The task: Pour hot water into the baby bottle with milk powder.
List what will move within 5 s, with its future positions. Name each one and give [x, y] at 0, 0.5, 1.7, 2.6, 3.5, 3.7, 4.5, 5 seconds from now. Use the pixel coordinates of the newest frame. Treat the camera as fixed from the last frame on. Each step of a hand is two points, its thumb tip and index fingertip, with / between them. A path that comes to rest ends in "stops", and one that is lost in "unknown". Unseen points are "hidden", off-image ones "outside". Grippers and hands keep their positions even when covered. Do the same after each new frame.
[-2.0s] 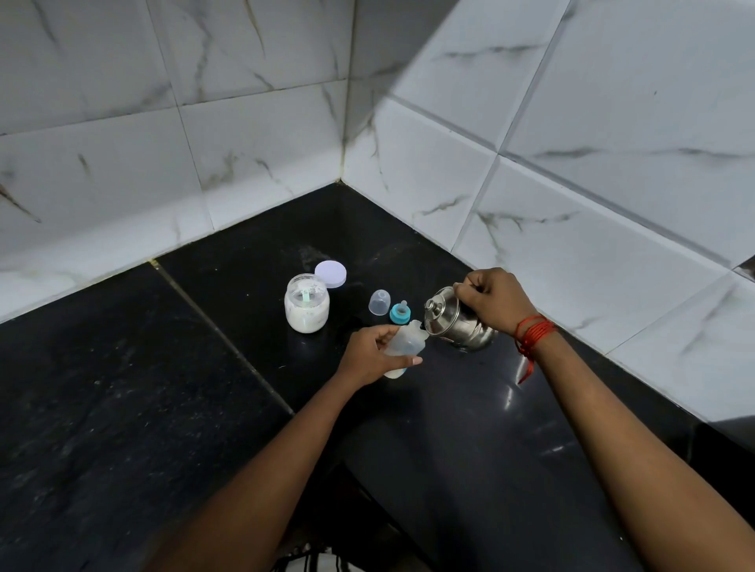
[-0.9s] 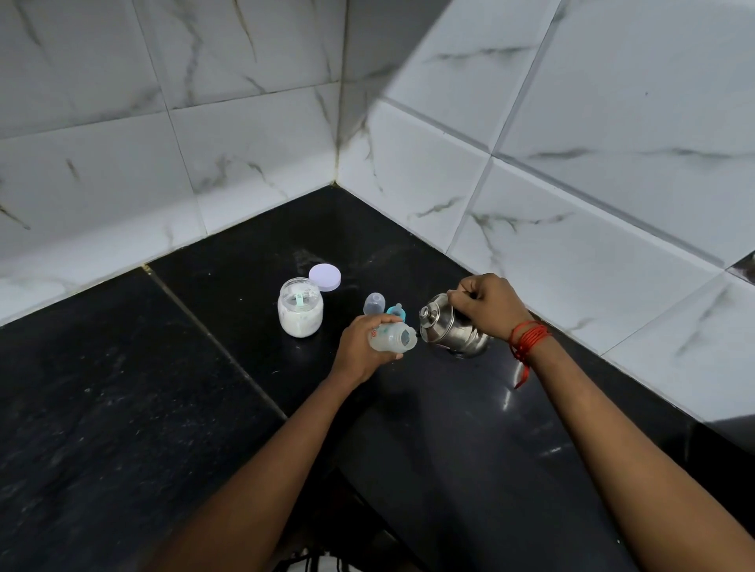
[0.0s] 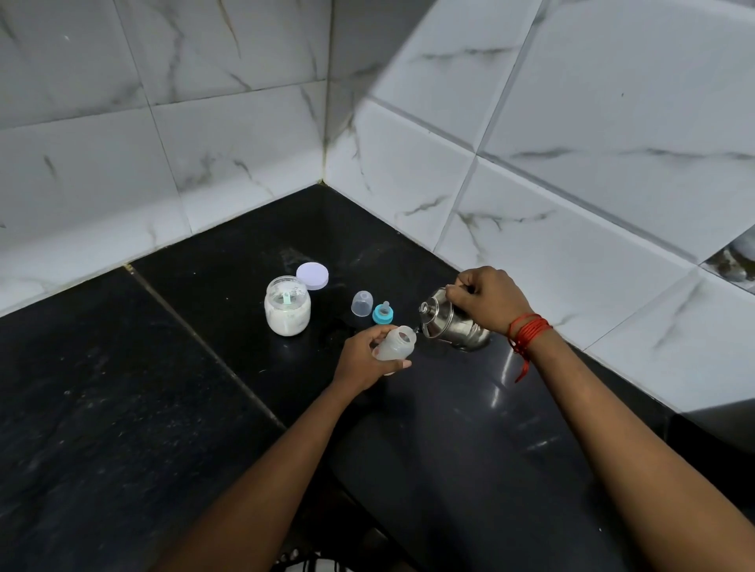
translucent baby bottle: [394, 347] [394, 351] [393, 349] [390, 348] [391, 346] [390, 345] [389, 342] [375, 342]
small steel kettle: [454, 320] [459, 312] [459, 304] [449, 306] [440, 312] [441, 311] [442, 326] [467, 319]
left hand: [409, 364]/[396, 330] [409, 365]/[395, 333] [405, 364]/[394, 330] [400, 367]/[388, 332] [401, 364]/[388, 330] [401, 364]/[388, 330] [399, 358]/[395, 324] [384, 358]/[379, 326]
right hand: [450, 290]/[462, 306] [452, 281]/[468, 297] [449, 272]/[469, 286] [439, 271]/[458, 285] [430, 275]/[454, 289] [432, 276]/[452, 291] [459, 294]/[474, 312] [498, 309]/[494, 315]

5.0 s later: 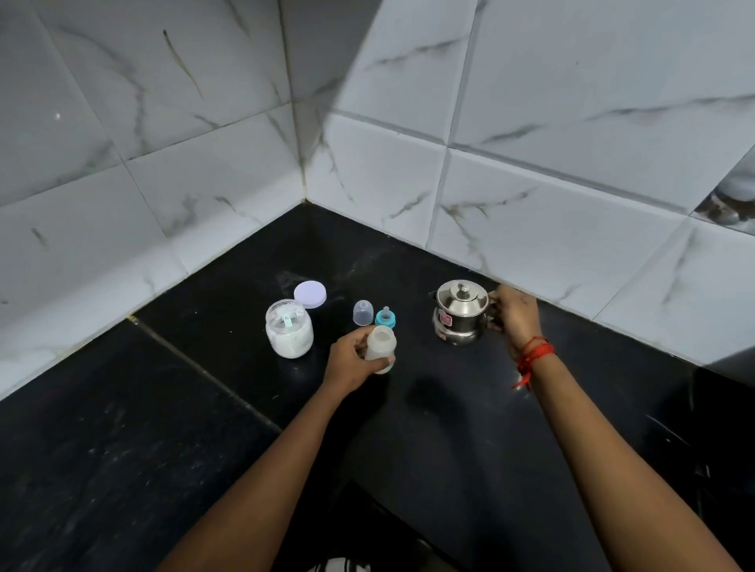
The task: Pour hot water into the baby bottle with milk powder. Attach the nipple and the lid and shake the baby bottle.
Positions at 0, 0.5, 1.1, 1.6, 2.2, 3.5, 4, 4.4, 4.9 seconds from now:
translucent baby bottle: [380, 349] [376, 352] [375, 352] [376, 352] [376, 353] [377, 329] [367, 321] [358, 311] [353, 315]
small steel kettle: [461, 311] [482, 331] stops
nipple with blue ring: [386, 317] [386, 317] [386, 317] [383, 318] [379, 326] [376, 293] [368, 284] [361, 286] [351, 292]
left hand: [391, 363]/[381, 333] [385, 366]/[376, 337] [381, 371]/[373, 341] [381, 372]/[374, 341] [380, 372]/[373, 344] [382, 337]/[380, 308] [376, 325]/[370, 298] [363, 304]/[360, 301] [369, 317]/[349, 293]
right hand: [493, 295]/[490, 302] [511, 332]/[505, 335] [518, 324]/[519, 333] [381, 335]/[383, 306] [383, 339]/[370, 315] [370, 314]/[356, 288] [365, 303]/[360, 270] [342, 300]/[366, 276] [384, 251]/[383, 262]

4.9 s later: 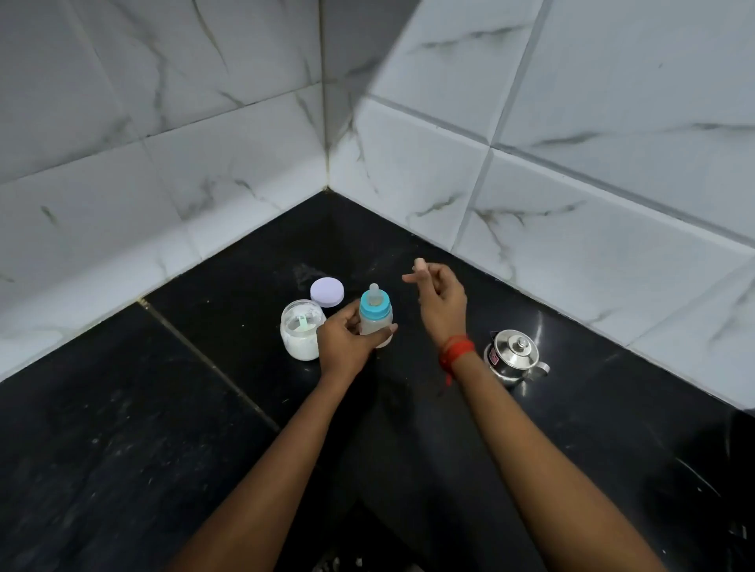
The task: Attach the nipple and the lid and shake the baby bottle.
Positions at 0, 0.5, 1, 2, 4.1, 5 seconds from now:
translucent baby bottle: [375, 327] [357, 340] [360, 336] [384, 330] [460, 301] [445, 315]
nipple with blue ring: [375, 302] [360, 318] [376, 316] [396, 305] [508, 291] [492, 302]
clear bottle cap: hidden [376, 314] [396, 296] [407, 295] [523, 288] [509, 297]
left hand: [392, 331]/[373, 302] [375, 349]/[352, 316] [383, 345]/[368, 312] [406, 334]/[396, 308] [375, 406]/[350, 372] [374, 407]/[350, 374]
right hand: [417, 264]/[414, 274] [371, 321]/[373, 314] [399, 314]/[382, 285] [407, 315]/[385, 280] [491, 312]/[460, 309] [480, 314]/[444, 326]

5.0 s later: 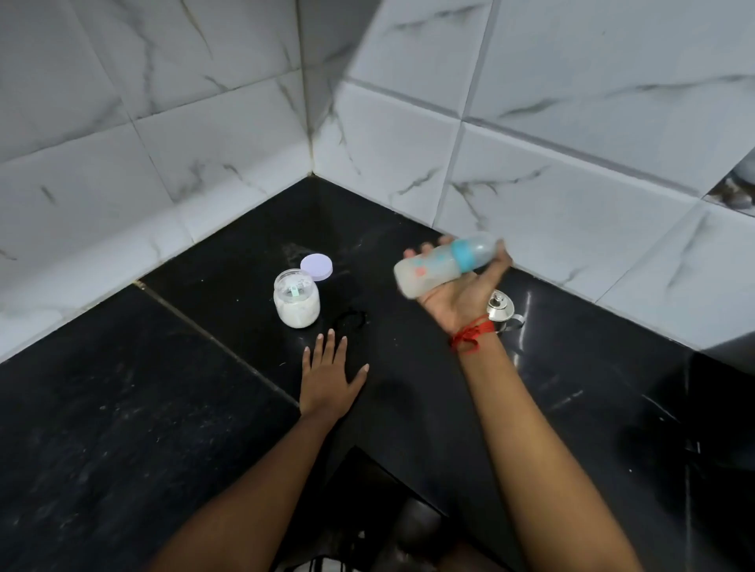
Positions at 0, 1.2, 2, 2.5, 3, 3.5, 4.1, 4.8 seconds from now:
translucent baby bottle: [426, 271] [406, 307] [436, 260] [414, 285] [393, 308] [415, 281] [402, 312] [399, 299]
nipple with blue ring: [466, 254] [414, 279] [479, 248] [441, 265] [407, 279] [458, 260] [420, 282] [432, 275]
clear bottle cap: [481, 249] [417, 263] [495, 246] [452, 255] [414, 263] [476, 253] [428, 267] [446, 263]
right hand: [456, 266]/[425, 282] [435, 243]/[407, 268] [460, 251]/[424, 273] unknown

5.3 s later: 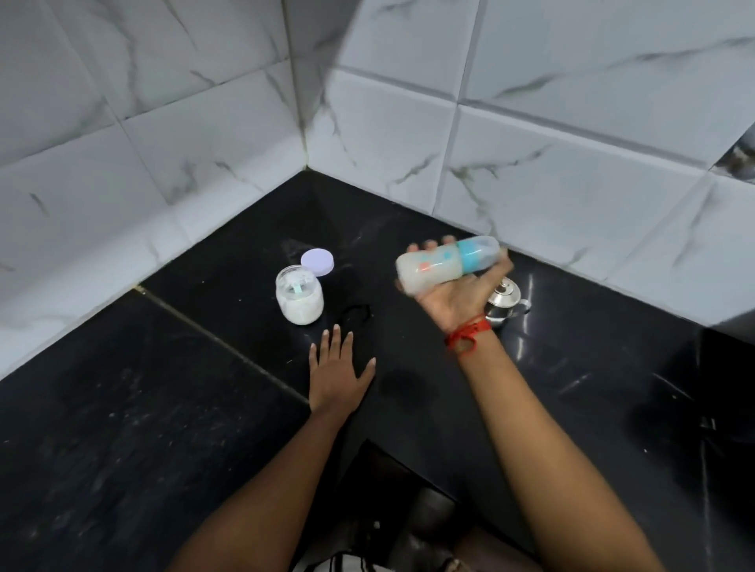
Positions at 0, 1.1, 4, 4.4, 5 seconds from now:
translucent baby bottle: [428, 268] [410, 277] hidden [397, 316] [392, 302]
nipple with blue ring: [471, 254] [449, 256] hidden [417, 286] [420, 273]
clear bottle cap: [485, 250] [464, 249] hidden [427, 271] [434, 260]
right hand: [470, 235]/[426, 255] [441, 238]/[402, 267] unknown

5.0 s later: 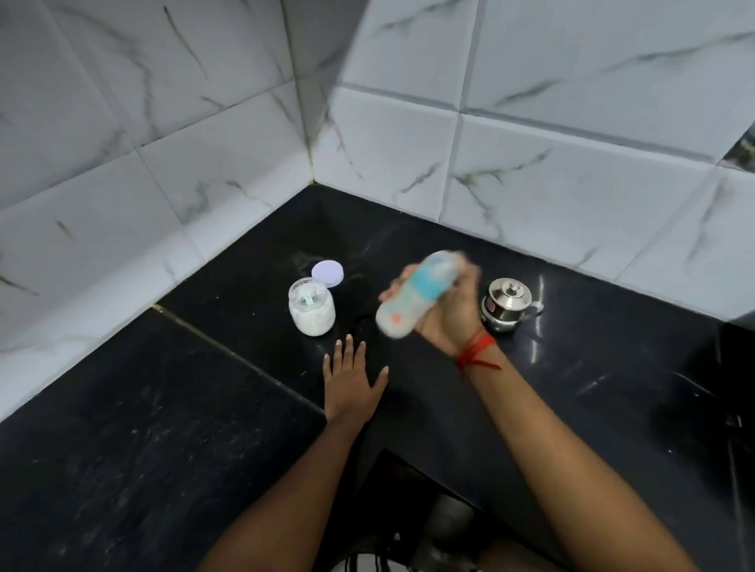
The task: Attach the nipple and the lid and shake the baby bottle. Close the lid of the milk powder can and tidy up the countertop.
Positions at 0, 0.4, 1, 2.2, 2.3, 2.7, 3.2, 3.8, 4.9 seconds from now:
translucent baby bottle: [403, 310] [430, 275] [411, 293] [415, 305] [414, 306] [410, 299] [399, 315] [397, 324] [397, 328]
nipple with blue ring: [429, 281] [472, 261] [448, 271] [443, 280] [440, 279] [417, 268] [404, 296] [402, 307] [399, 309]
clear bottle cap: [442, 267] [487, 256] [464, 262] [454, 269] [450, 268] [420, 253] [406, 285] [403, 297] [400, 299]
left hand: [382, 367]/[358, 342] [384, 366]/[360, 343] [383, 366]/[359, 343] [382, 366]/[358, 341] [384, 366]/[359, 342] [383, 366]/[358, 341] [383, 365]/[358, 341] [383, 365]/[358, 341] [331, 335]/[283, 316]
right hand: [446, 254]/[407, 275] [459, 262]/[425, 284] [457, 253]/[416, 291] [482, 250]/[426, 275] [453, 258]/[417, 280] [396, 293]/[405, 269] [384, 318]/[401, 292] [387, 328]/[400, 302] [386, 234]/[376, 225]

